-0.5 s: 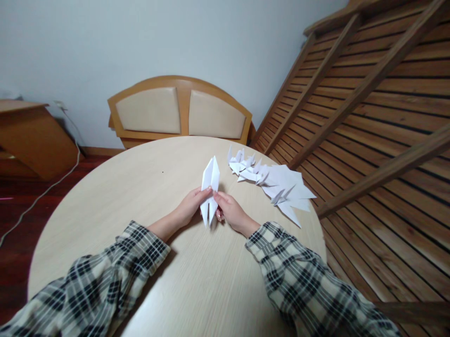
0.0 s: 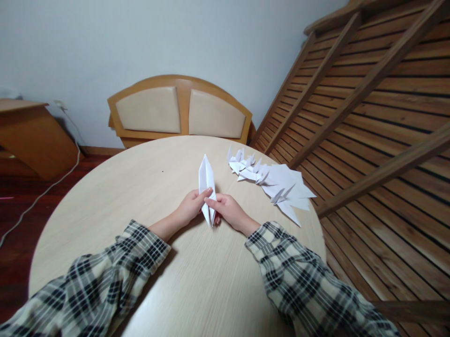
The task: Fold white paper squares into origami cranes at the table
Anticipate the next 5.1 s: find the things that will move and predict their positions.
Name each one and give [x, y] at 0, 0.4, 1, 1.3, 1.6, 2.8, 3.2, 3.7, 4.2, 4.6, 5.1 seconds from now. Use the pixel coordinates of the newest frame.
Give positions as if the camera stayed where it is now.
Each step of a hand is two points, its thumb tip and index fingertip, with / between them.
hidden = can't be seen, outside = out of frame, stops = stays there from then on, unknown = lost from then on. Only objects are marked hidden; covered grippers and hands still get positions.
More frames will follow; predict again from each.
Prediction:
partly folded white paper crane: [207, 190] [207, 190] [206, 188] [202, 187] [198, 183] [193, 180] [187, 180] [197, 181] [203, 182] [204, 182] [201, 188]
left hand: [216, 189]/[216, 206] [213, 188]/[214, 206] [213, 189]/[213, 207] [210, 186]/[210, 201] [205, 182]/[205, 197] [210, 187]/[206, 197] [202, 181]/[199, 190] [211, 188]/[208, 201] [210, 184]/[210, 206] [211, 186]/[212, 208] [213, 191]/[211, 202]
right hand: [204, 198]/[206, 209] [203, 198]/[207, 210] [202, 206]/[203, 210] [200, 207]/[206, 211] [201, 206]/[210, 212] [203, 205]/[210, 214] [206, 203]/[210, 214] [205, 199]/[209, 209] [209, 199]/[213, 208] [207, 197]/[211, 208] [205, 203]/[208, 210]

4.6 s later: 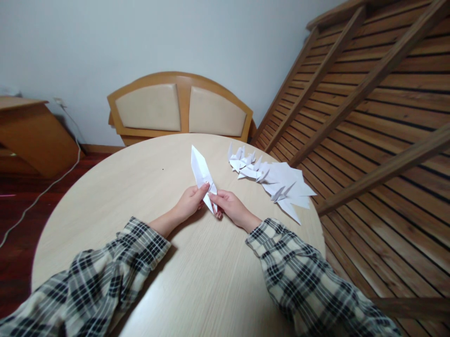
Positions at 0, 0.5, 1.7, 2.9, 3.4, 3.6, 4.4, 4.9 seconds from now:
partly folded white paper crane: [204, 180] [202, 185] [212, 195] [213, 208] stops
left hand: [211, 184]/[212, 205] [213, 189]/[211, 199] [218, 190]/[222, 210] [220, 203]/[220, 212] [218, 209]/[220, 215] [218, 209]/[217, 215] [218, 211]/[210, 215] [220, 210]/[211, 214]
right hand: [207, 194]/[211, 205] [205, 200]/[208, 208] [214, 189]/[218, 202] [215, 189]/[216, 202] [214, 189]/[217, 205] [218, 185]/[219, 202] [226, 181]/[226, 195] [231, 179]/[230, 192]

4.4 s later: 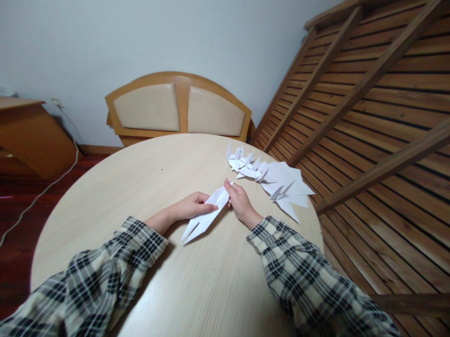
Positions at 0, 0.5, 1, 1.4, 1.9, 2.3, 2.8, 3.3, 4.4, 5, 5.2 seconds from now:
partly folded white paper crane: [209, 212] [211, 209] [218, 189] [216, 188] [216, 187] [216, 188] [217, 188] [216, 188] [211, 187] stops
left hand: [217, 210]/[209, 215] [219, 209]/[210, 214] [219, 198]/[219, 198] [217, 195]/[217, 195] [217, 195]/[217, 196] [217, 195]/[217, 196] [218, 195]/[218, 196] [218, 195]/[217, 195] [212, 190]/[212, 191] [209, 188]/[213, 188] [208, 187]/[212, 188]
right hand: [224, 180]/[225, 194] [229, 178]/[229, 192] [241, 171]/[242, 176] [230, 176]/[233, 176] [229, 178]/[234, 175] [229, 178]/[233, 176] [227, 179]/[230, 175] [224, 181]/[228, 178] [218, 193]/[208, 188] [218, 194]/[206, 190] [216, 195]/[203, 194]

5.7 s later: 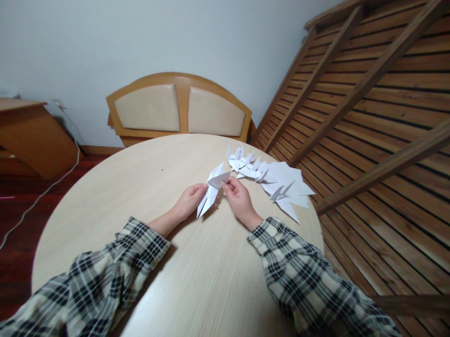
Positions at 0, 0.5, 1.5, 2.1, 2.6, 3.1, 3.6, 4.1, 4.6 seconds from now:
left hand: [211, 186]/[214, 194] [210, 187]/[212, 196] [205, 187]/[209, 192] [208, 185]/[210, 190] [207, 185]/[203, 197] [206, 186]/[204, 197] [207, 186]/[203, 197] [212, 190]/[208, 200] [213, 190]/[210, 200]
right hand: [221, 184]/[218, 182] [221, 185]/[218, 185] [216, 199]/[204, 195] [216, 199]/[204, 197] [226, 181]/[226, 180] [215, 186]/[219, 196] stops

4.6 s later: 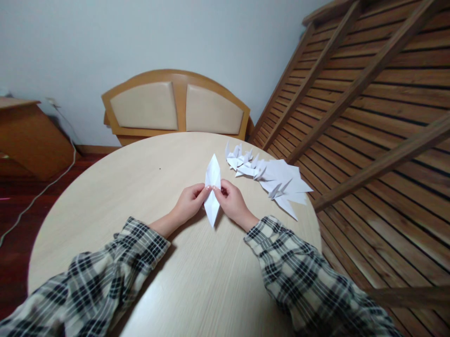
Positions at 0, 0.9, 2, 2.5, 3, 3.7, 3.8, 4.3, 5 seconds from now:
partly folded white paper crane: [212, 189] [211, 178] [213, 188] [216, 182] [215, 181] [212, 179] [213, 181] [213, 186] [211, 192]
left hand: [212, 189]/[209, 199] [209, 185]/[205, 195] [210, 186]/[205, 197] [206, 185]/[203, 177] [216, 195]/[214, 185] [210, 187]/[210, 186] [211, 189]/[212, 188] stops
right hand: [213, 187]/[216, 194] [214, 186]/[218, 194] [215, 184]/[216, 193] [220, 180]/[225, 192] [218, 182]/[217, 185] [218, 182]/[221, 175] [217, 183]/[216, 180] [214, 187]/[212, 183] [215, 189]/[210, 182]

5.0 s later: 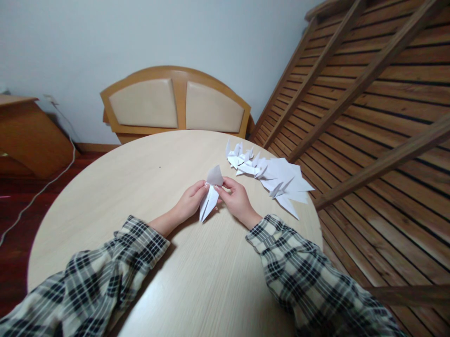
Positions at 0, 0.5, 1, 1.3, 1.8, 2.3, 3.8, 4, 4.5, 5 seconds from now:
partly folded white paper crane: [212, 190] [212, 192] [206, 197] [206, 199] [213, 196] [212, 197] [215, 191] [215, 192] [218, 186] [215, 183]
left hand: [212, 187]/[212, 189] [209, 186]/[211, 191] [208, 187]/[211, 189] [207, 181]/[211, 187] [212, 188]/[212, 192] [212, 187]/[211, 192] [216, 191]/[213, 197] [217, 192]/[213, 199] [219, 197]/[216, 200] [216, 192]/[215, 196]
right hand: [215, 187]/[211, 180] [215, 186]/[209, 183] [219, 191]/[205, 188] [220, 193]/[205, 191] [222, 178]/[221, 182] [216, 182]/[220, 190] [220, 178]/[220, 181] [220, 179]/[220, 184] [224, 175]/[223, 181] [226, 175]/[225, 182]

